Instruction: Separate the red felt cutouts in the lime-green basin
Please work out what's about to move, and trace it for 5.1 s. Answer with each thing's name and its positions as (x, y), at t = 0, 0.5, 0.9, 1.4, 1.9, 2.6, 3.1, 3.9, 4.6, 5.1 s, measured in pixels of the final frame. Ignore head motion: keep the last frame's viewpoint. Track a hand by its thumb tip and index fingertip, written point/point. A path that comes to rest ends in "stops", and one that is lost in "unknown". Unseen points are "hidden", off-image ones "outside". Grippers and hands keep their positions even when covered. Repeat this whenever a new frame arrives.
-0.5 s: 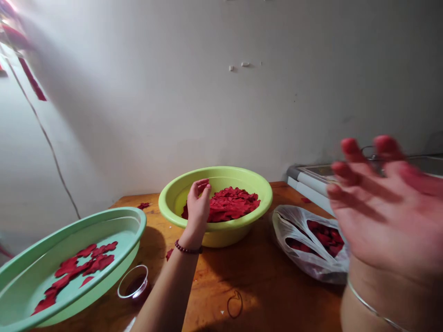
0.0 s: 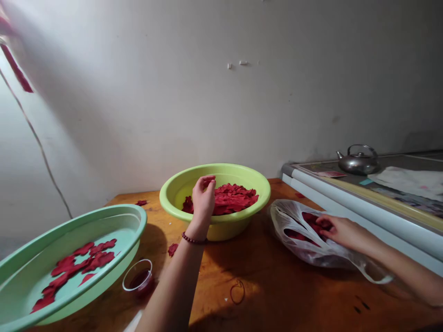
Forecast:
stack of red felt flower cutouts: (323, 223) (320, 214) (302, 186) (225, 178) (225, 183) (239, 174) (226, 185) (230, 185) stops
left hand: (213, 181)/(215, 179) (214, 181)/(215, 180) (206, 174)/(214, 178) (228, 181)/(225, 182) (216, 182)/(214, 175) (231, 199)/(228, 211) (230, 187)/(224, 186) (230, 186)/(225, 182) (231, 184)/(225, 182) (231, 185)/(231, 188)
right hand: (320, 230)/(315, 226) (327, 212)/(326, 216) (305, 185)/(302, 185) (229, 179)/(226, 178) (230, 180)/(227, 181) (241, 174)/(238, 174) (227, 188)/(227, 183) (227, 188)/(226, 183) (228, 188)/(227, 188) (230, 189)/(227, 189)

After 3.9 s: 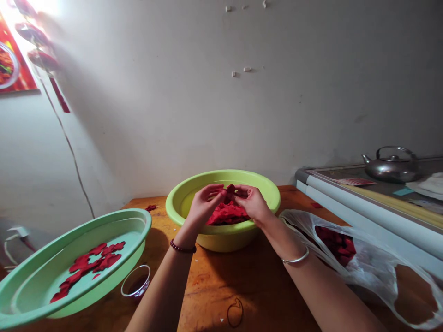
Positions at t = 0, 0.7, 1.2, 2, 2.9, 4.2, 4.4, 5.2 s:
left hand: (228, 193)/(225, 189) (229, 192)/(224, 189) (227, 193)/(229, 196) (229, 191)/(221, 195) (224, 190)/(223, 186) (230, 194)/(227, 198) (231, 196)/(223, 201) (228, 193)/(219, 196)
right hand: (224, 196)/(225, 190) (224, 196)/(226, 195) (226, 197)/(225, 197) (228, 191)/(229, 195) (230, 189)/(233, 188) (226, 196)/(225, 192) (226, 199)/(222, 195) (226, 194)/(223, 192)

